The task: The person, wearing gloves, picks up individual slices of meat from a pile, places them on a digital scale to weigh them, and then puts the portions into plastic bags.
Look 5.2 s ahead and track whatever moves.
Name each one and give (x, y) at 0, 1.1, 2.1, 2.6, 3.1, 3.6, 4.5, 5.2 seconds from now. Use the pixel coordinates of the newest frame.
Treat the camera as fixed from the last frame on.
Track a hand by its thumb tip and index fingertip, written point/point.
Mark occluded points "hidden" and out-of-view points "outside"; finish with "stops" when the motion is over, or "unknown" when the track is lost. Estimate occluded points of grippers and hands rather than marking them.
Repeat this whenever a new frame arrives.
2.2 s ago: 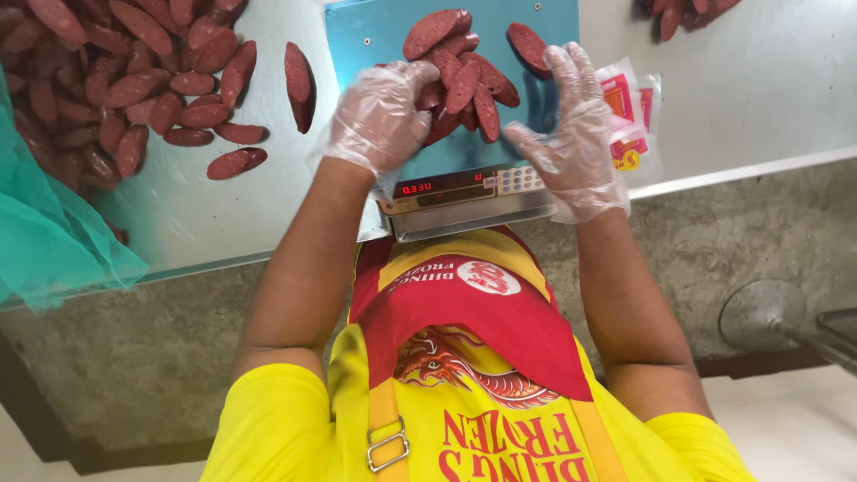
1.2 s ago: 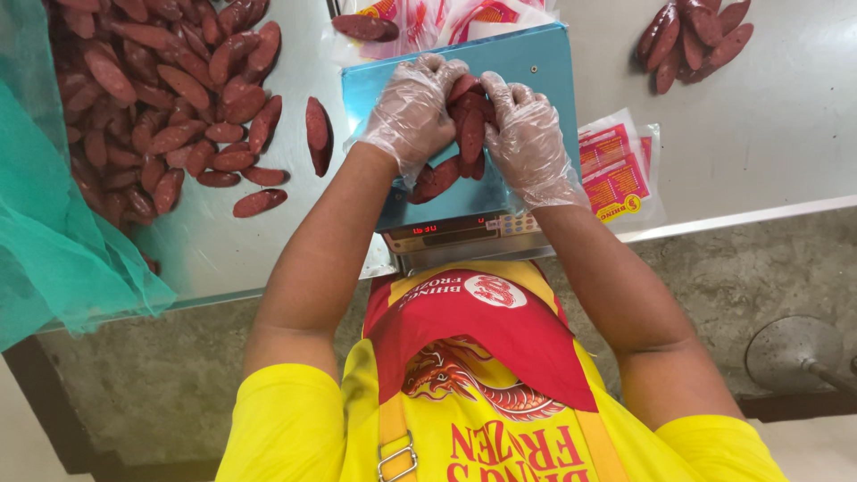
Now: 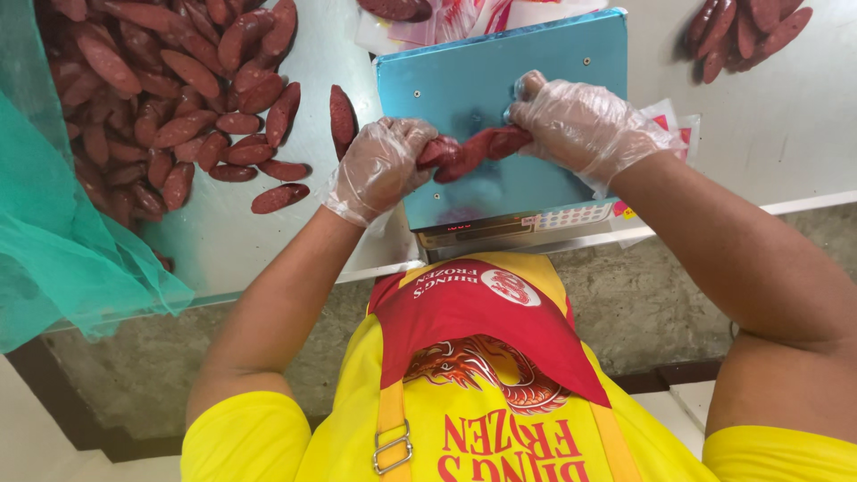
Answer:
bunch of red meat slices: (471, 147) (568, 34) outside outside outside outside stops
long dark red meat slice: (343, 120) (343, 120) (343, 120) (343, 120) (343, 120) (343, 120) (337, 79) (475, 154)
oval red meat slice: hidden hidden outside outside outside (302, 90) hidden (503, 105)
oval red meat slice: (280, 198) (280, 198) (280, 198) (280, 198) (280, 198) (280, 198) (280, 198) (263, 184)
left hand: (434, 171)/(435, 140) (564, 30)/outside outside outside outside (307, 108)/(286, 85) (338, 104)/(330, 74) (270, 174)/(280, 160)
right hand: (523, 153)/(517, 120) (626, 9)/outside outside outside outside (486, 62)/(491, 50) (566, 268)/(565, 260) (538, 256)/(539, 250)

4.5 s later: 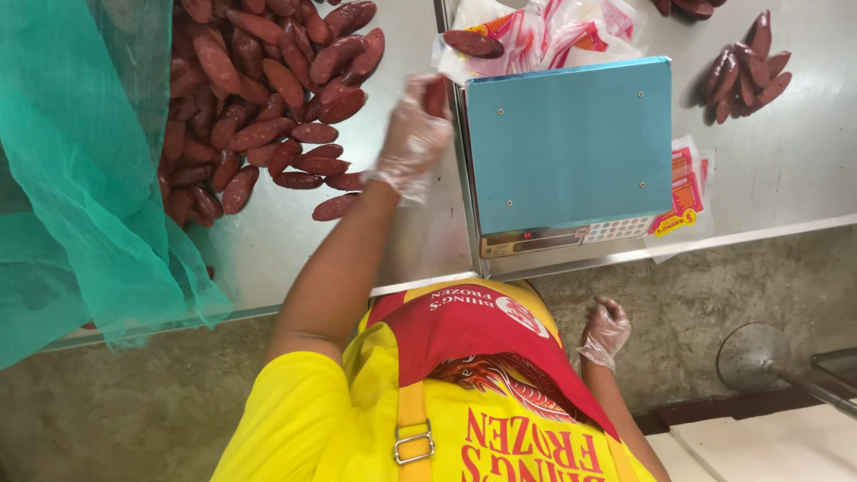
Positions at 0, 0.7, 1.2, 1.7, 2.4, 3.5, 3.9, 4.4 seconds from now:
long dark red meat slice: (435, 96) (553, 180) stops
oval red meat slice: (337, 206) (345, 184) (338, 238) (338, 238) (338, 238) (338, 238) (343, 235) (338, 189)
oval red meat slice: (347, 181) (347, 181) (319, 159) (405, 130) (550, 116) stops
left hand: (444, 116)/(443, 87) (350, 177)/(360, 165) (323, 171)/(313, 148) (410, 148)/(413, 141) (283, 143)/(280, 133) (505, 162)/(506, 141) (327, 227)/(341, 205) (335, 205)/(326, 197)
right hand: (601, 299)/(599, 292) (569, 289)/(565, 284) (552, 282)/(552, 282) (552, 288)/(551, 283) (549, 301)/(545, 294) (549, 288)/(543, 280) (550, 291)/(545, 284) (545, 280)/(542, 273)

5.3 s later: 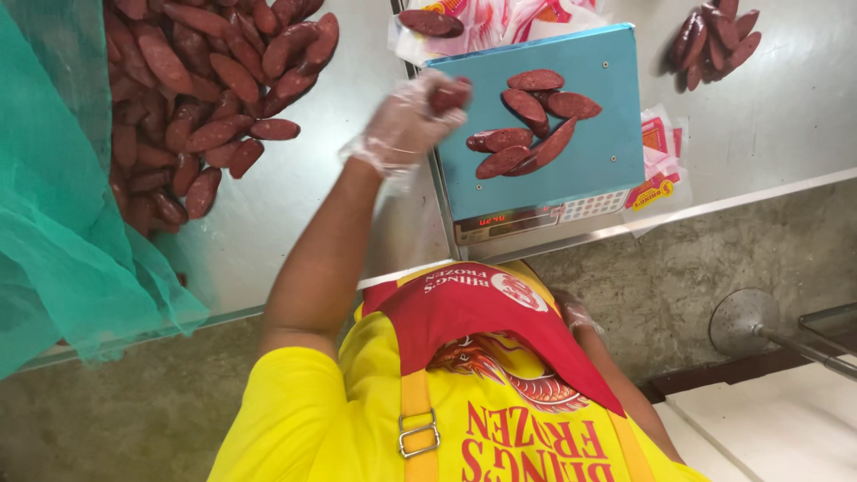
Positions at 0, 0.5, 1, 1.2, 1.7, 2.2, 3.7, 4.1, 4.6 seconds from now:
oval red meat slice: (450, 95) (516, 94) stops
oval red meat slice: hidden hidden hidden hidden hidden hidden (483, 128) (446, 107) (446, 107)
left hand: (465, 118)/(460, 84) (374, 78)/(357, 52) (346, 51)/(314, 11) (329, 45)/(309, 16) (355, 65)/(336, 38) (272, 110)/(246, 82) (474, 119)/(460, 99) (379, 150)/(374, 142) (414, 195)/(410, 186)
right hand: (544, 286)/(538, 280) (558, 266)/(554, 260) (546, 277)/(541, 270) (547, 279)/(542, 272) (547, 279)/(543, 272) (549, 272)/(547, 266) (548, 280)/(546, 272) (586, 280)/(582, 273) (609, 260)/(600, 253)

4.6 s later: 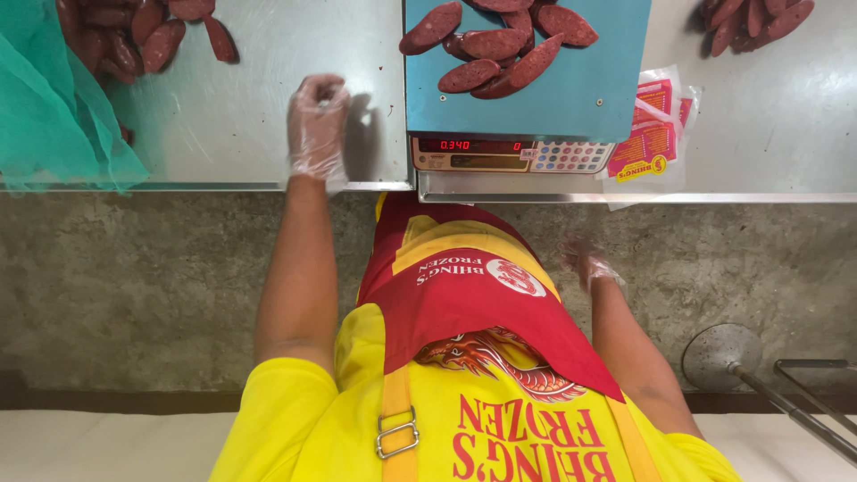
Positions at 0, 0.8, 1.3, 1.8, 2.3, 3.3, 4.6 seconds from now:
oval red meat slice: (430, 28) (433, 12) (261, 60) (196, 39) stops
left hand: (345, 89)/(343, 80) (409, 25)/(394, 15) (218, 54)/(220, 47) (158, 83)/(125, 46) (159, 43)/(151, 38) (4, 128)/outside outside
right hand: (570, 237)/(564, 230) (553, 223)/(550, 218) (488, 207)/(487, 200) (476, 196)/(476, 190) (479, 203)/(479, 197) (470, 201)/(472, 202) (487, 241)/(488, 235)

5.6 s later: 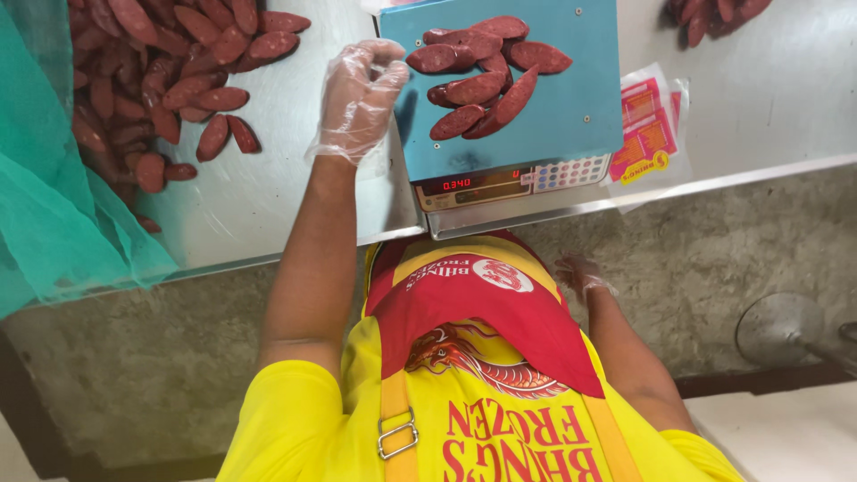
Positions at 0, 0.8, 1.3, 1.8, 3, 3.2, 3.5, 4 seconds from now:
long dark red meat slice: (506, 104) (506, 104) (506, 104) (498, 86) (350, 60) (298, 76) (220, 99) (220, 99)
oval red meat slice: (458, 122) (444, 120) (434, 115) (423, 111) stops
left hand: (402, 66)/(401, 54) (463, 130)/(453, 109) (478, 96)/(476, 68) (509, 105)/(519, 76) (383, 63)/(385, 54) (295, 86)/(281, 82) (213, 82)/(205, 79) (408, 72)/(405, 46)
right hand: (560, 249)/(558, 245) (593, 222)/(584, 219) (578, 221)/(571, 217) (535, 229)/(533, 223) (494, 251)/(494, 247) (492, 253)/(491, 249) (493, 228)/(492, 224) (491, 255)/(491, 251)

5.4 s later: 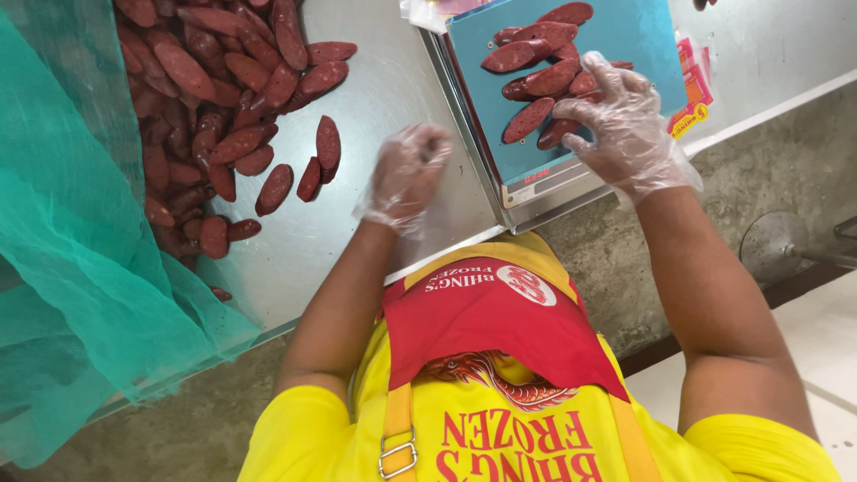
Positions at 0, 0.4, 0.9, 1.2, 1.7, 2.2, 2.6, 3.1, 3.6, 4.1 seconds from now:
oval red meat slice: (514, 56) (514, 56) (510, 46) (491, 58) hidden hidden hidden hidden hidden hidden
left hand: (449, 147)/(448, 140) (537, 128)/(549, 102) (512, 68)/(517, 18) (496, 75)/(493, 33) (546, 82)/(560, 7) (542, 62)/(558, 19) (522, 53)/(519, 10) (520, 88)/(504, 55) (449, 76)/(421, 52) outside
right hand: (570, 143)/(561, 107) (556, 146)/(556, 119) (552, 153)/(562, 146) (562, 108)/(579, 84) (539, 143)/(548, 83) (565, 95)/(576, 70) (547, 128)/(551, 112) (536, 72)/(535, 59) (463, 68)/(458, 34) outside

